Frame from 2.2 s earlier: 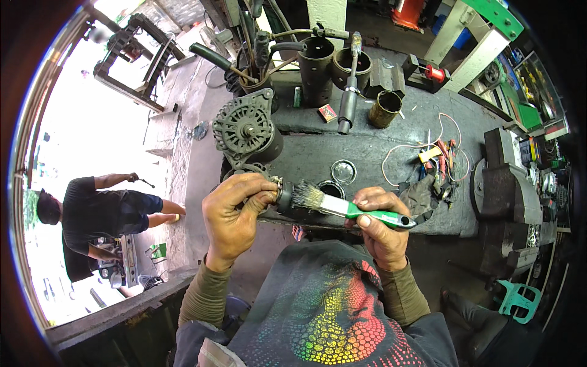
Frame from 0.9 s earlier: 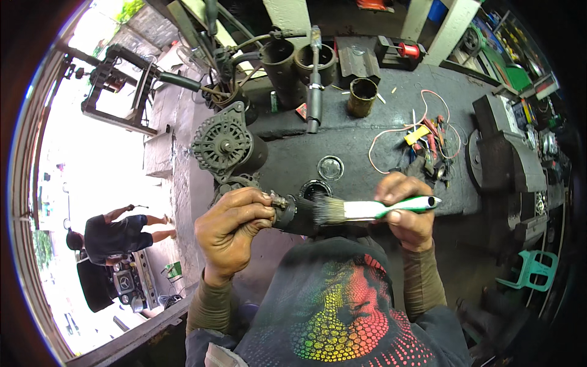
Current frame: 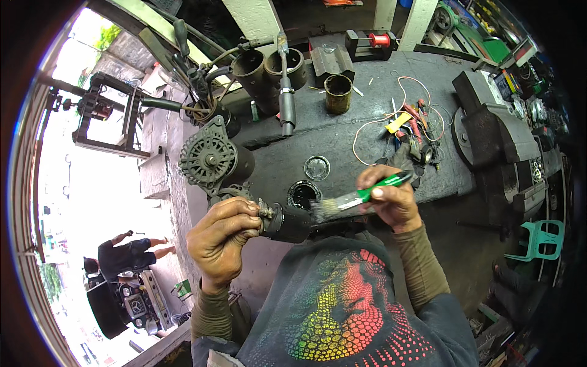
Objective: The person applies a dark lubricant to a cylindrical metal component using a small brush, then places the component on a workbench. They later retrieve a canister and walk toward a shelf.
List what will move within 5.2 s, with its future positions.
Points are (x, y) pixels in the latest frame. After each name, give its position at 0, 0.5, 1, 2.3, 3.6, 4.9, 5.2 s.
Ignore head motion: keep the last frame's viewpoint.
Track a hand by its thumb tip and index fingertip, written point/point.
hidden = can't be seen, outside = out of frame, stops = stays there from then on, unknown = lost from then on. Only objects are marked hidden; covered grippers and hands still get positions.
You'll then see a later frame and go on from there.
green-handled paintbrush: (361, 196) (363, 196) (339, 201) (340, 191) (321, 192) (290, 218) (281, 225)
black cylindrical metal component: (287, 223) (280, 215) (275, 207) (257, 190) (257, 198) (211, 233) (200, 272)
left hand: (260, 228)/(255, 221) (251, 218)/(247, 209) (252, 208)/(250, 200) (225, 165)/(227, 167) (228, 189)/(229, 186) (186, 227)/(185, 225) (177, 269)/(174, 267)
right hand: (377, 192)/(365, 183) (379, 201)/(372, 187) (357, 209)/(353, 194) (352, 199)/(349, 182) (339, 204)/(338, 186) (298, 226)/(292, 209) (293, 221)/(283, 213)

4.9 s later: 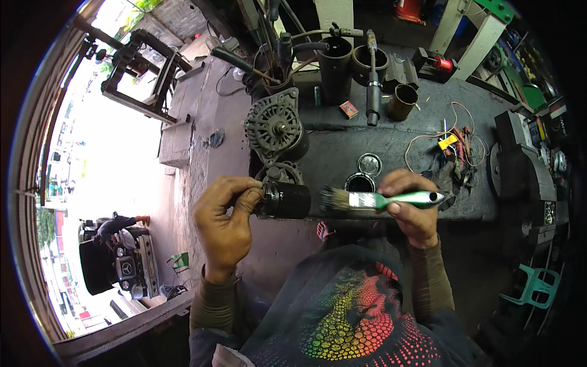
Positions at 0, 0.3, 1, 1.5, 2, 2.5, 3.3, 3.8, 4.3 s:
green-handled paintbrush: (379, 200) (357, 208) outside outside outside outside outside outside (406, 357)
black cylindrical metal component: (286, 200) (267, 242) outside outside outside outside outside hidden hidden
left hand: (256, 189)/(257, 186) (236, 234)/(234, 231) outside outside outside outside outside outside (314, 357)/(317, 357)
right hand: (386, 208)/(382, 192) (371, 205)/(361, 196) outside/(276, 366) outside outside outside outside outside (401, 357)/(402, 355)

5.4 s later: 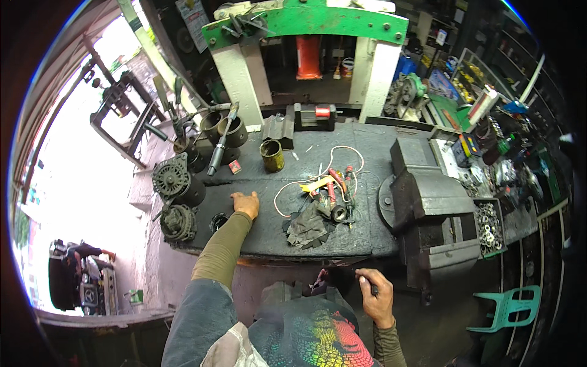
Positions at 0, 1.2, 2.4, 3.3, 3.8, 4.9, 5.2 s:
green-handled paintbrush: (371, 287) (242, 218) (229, 235) outside hidden hidden hidden
small white and blue can: (219, 223) (226, 227) (203, 249) hidden hidden hidden hidden
round metal can lid: hidden (218, 222) (186, 255) hidden hidden hidden hidden
left hand: (251, 209)/(250, 196) (232, 235)/(225, 224) (193, 246)/(188, 241) unknown
right hand: (364, 278)/(360, 273) (233, 222)/(239, 215) (200, 238)/(201, 235) unknown

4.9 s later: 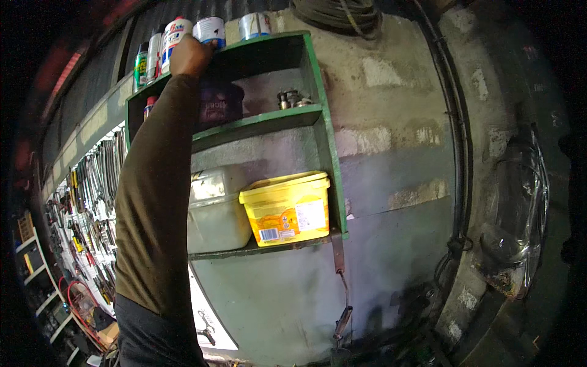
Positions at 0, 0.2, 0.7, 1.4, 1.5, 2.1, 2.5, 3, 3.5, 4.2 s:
left hand: (220, 42)/(192, 41) (214, 44)/(204, 46) (387, 298)/(398, 233) unknown

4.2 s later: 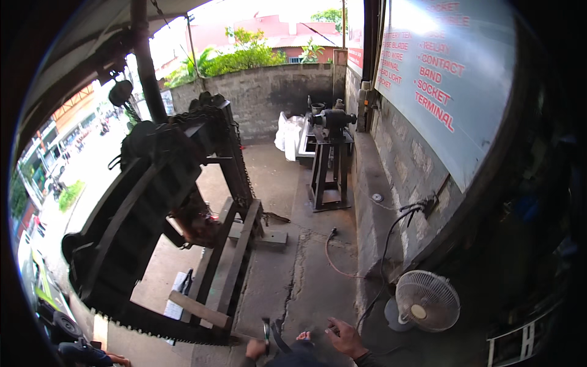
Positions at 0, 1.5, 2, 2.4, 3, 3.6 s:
green-handled paintbrush: (267, 336) (308, 93) (321, 107) hidden hidden hidden
left hand: (271, 341)/(267, 340) (262, 160)/(264, 165) (265, 183)/(267, 187) (274, 184)/(275, 188) (297, 213)/(297, 220) (312, 243)/(311, 247)
right hand: (327, 330)/(329, 321) (307, 91)/(310, 90) (319, 92)/(322, 95) (306, 89)/(306, 90) (274, 151)/(271, 158) (273, 207)/(271, 213)

